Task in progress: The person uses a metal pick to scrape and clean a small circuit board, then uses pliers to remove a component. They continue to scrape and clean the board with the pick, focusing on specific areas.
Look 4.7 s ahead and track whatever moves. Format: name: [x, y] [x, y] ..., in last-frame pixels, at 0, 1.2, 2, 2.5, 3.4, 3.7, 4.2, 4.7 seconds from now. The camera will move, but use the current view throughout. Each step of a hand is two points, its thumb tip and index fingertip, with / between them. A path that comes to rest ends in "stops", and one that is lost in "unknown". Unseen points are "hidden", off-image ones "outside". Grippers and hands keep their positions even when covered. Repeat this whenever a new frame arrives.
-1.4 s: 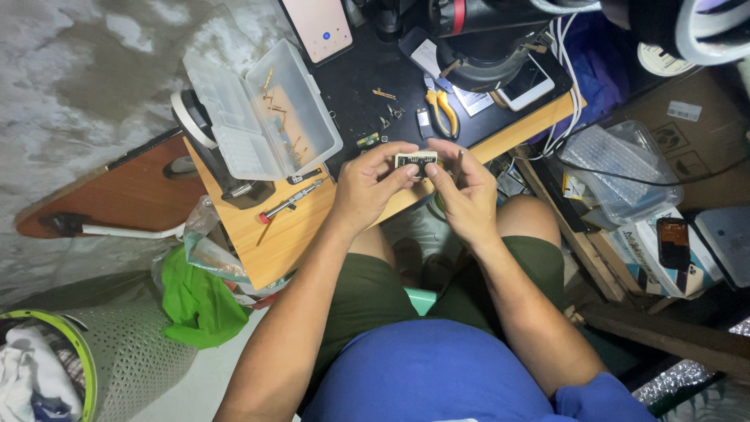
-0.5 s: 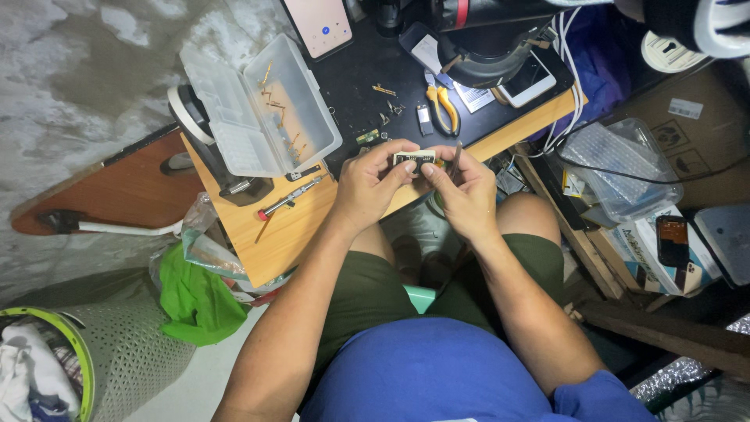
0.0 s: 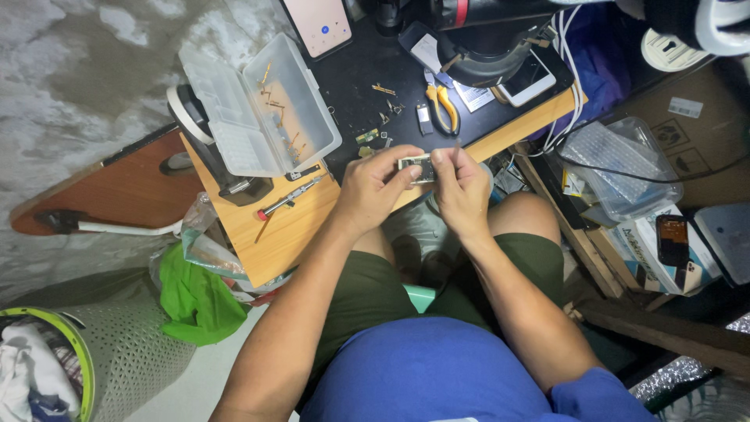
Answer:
small circuit board with white frame: [417, 170] [413, 148] [424, 152] [400, 152] [397, 155] [398, 151] [392, 150] [394, 145]
thin metal pick (tweezers): hidden [459, 150] [470, 155] [443, 147] [438, 143] [440, 143] [431, 152] [425, 153]
left hand: [417, 168]/[418, 151] [397, 161]/[392, 126] [374, 154]/[370, 141] [401, 163]/[401, 134] [401, 163]/[402, 144] [396, 152]/[399, 147] [396, 151]/[398, 148] [393, 153]/[388, 133]
right hand: [438, 154]/[430, 163] [433, 153]/[428, 140] [443, 159]/[442, 147] [419, 162]/[417, 136] [411, 154]/[410, 145] [414, 154]/[414, 144] [406, 158]/[410, 147] [409, 161]/[408, 153]

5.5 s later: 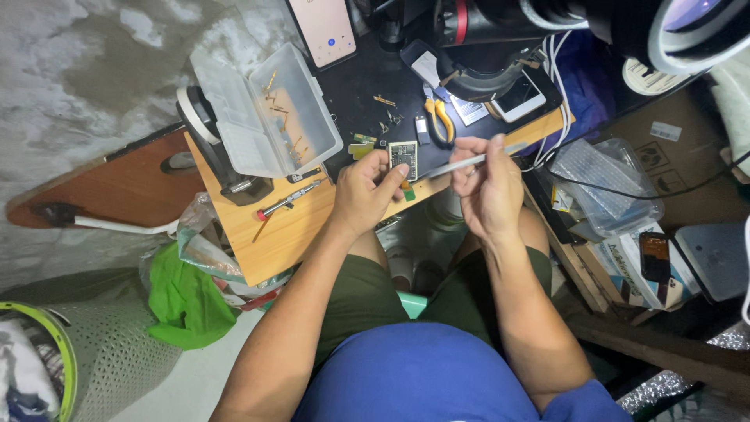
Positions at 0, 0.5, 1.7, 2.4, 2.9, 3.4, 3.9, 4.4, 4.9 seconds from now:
thin metal pick (tweezers): [471, 162] [459, 163] [457, 180] [462, 166] [460, 169] [450, 175] [435, 199] stops
right hand: [502, 140]/[463, 144] [440, 163]/[447, 157] [425, 168]/[428, 162] [426, 161]/[428, 157] [426, 164]/[429, 159] [422, 168]/[428, 167] [415, 177]/[421, 176] [414, 176]/[417, 172] [405, 174]/[413, 165]

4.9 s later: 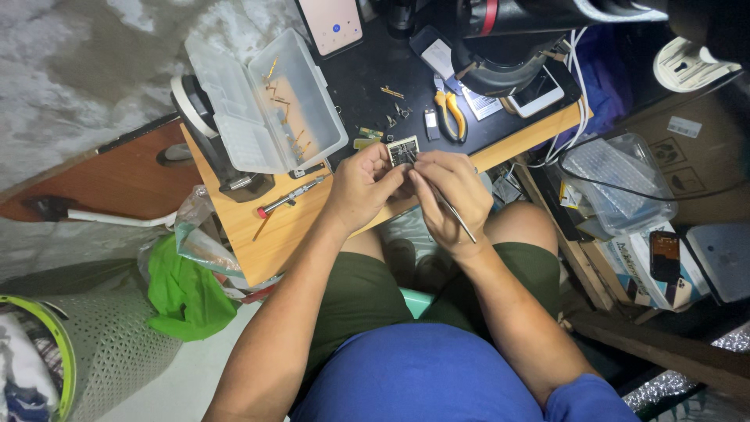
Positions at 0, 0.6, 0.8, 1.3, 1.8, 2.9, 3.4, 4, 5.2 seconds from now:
thin metal pick (tweezers): [446, 204] [448, 206] [454, 193] [468, 185] [477, 175] [467, 185] [460, 186] [476, 166] [480, 162]
left hand: [405, 167]/[406, 165] [408, 170]/[405, 171] [408, 171]/[406, 170] [406, 167]/[410, 161] [408, 168]/[410, 162] [410, 172]/[411, 164] [406, 171]/[405, 135] [412, 169]/[413, 135] [411, 172]/[413, 139]
right hand: [412, 172]/[422, 164] [414, 172]/[417, 161] [424, 169]/[425, 161] [430, 169]/[436, 160] [438, 163]/[441, 155] [430, 169]/[433, 164] [421, 180]/[423, 171] [442, 159]/[441, 154] [442, 156]/[439, 153]

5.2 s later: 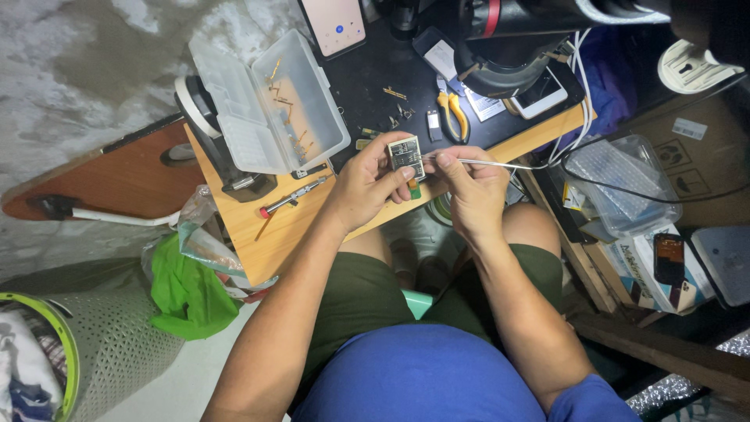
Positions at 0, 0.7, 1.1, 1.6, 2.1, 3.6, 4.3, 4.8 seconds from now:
small circuit board with white frame: [405, 157] [403, 157] [401, 155] [377, 156] [382, 153] [389, 152] stops
thin metal pick (tweezers): [480, 163] [474, 168] [468, 173] [391, 115] [379, 118] stops
yellow-handled pliers: [449, 107] [449, 107] [449, 107] [449, 107] [438, 95] [420, 172] stops
left hand: [412, 173]/[414, 140] [409, 174]/[409, 142] [408, 172]/[409, 140] [385, 166]/[382, 140] [394, 166]/[385, 135] [400, 165]/[392, 121] stops
right hand: [443, 157]/[440, 154] [437, 160]/[434, 159] [433, 164]/[431, 161] [411, 154]/[424, 151] [418, 123]/[429, 114] [419, 182]/[429, 185] [415, 188]/[435, 183] [417, 188]/[434, 187]

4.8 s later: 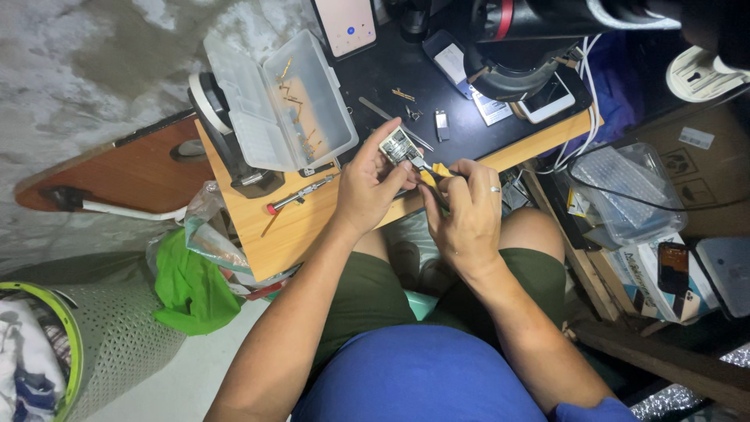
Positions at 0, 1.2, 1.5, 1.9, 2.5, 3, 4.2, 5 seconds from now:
right hand: [426, 190]/[443, 189] [419, 177]/[442, 166] [423, 176]/[442, 170] [421, 179]/[452, 181] [423, 179]/[451, 182] [423, 180]/[449, 183] [425, 180]/[450, 181] [428, 174]/[451, 171]

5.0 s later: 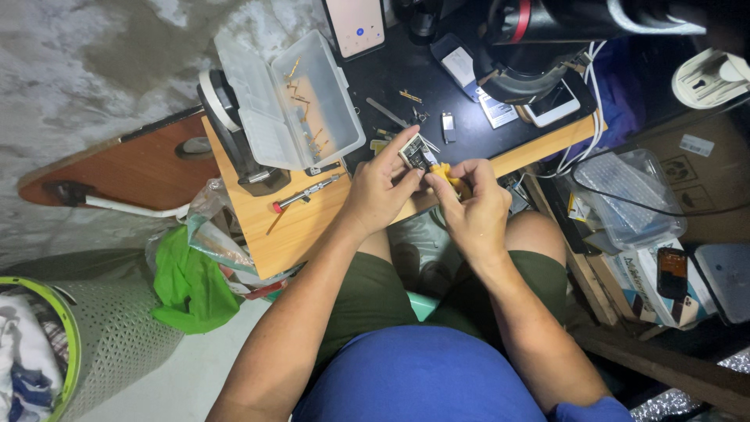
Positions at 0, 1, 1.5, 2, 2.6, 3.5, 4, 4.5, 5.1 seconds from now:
left hand: [420, 173]/[416, 126] [417, 172]/[414, 126] [417, 171]/[420, 126] [415, 167]/[417, 122] [415, 169]/[419, 121] [409, 163]/[418, 125] [405, 159]/[413, 122] [399, 157]/[406, 120] [408, 155]/[410, 124]
right hand: [433, 176]/[456, 173] [435, 182]/[448, 165] [429, 188]/[439, 170] [431, 190]/[449, 170] [428, 190]/[448, 190] [431, 185]/[441, 172] [432, 190]/[451, 187] [437, 192]/[459, 192] [431, 195]/[451, 194]

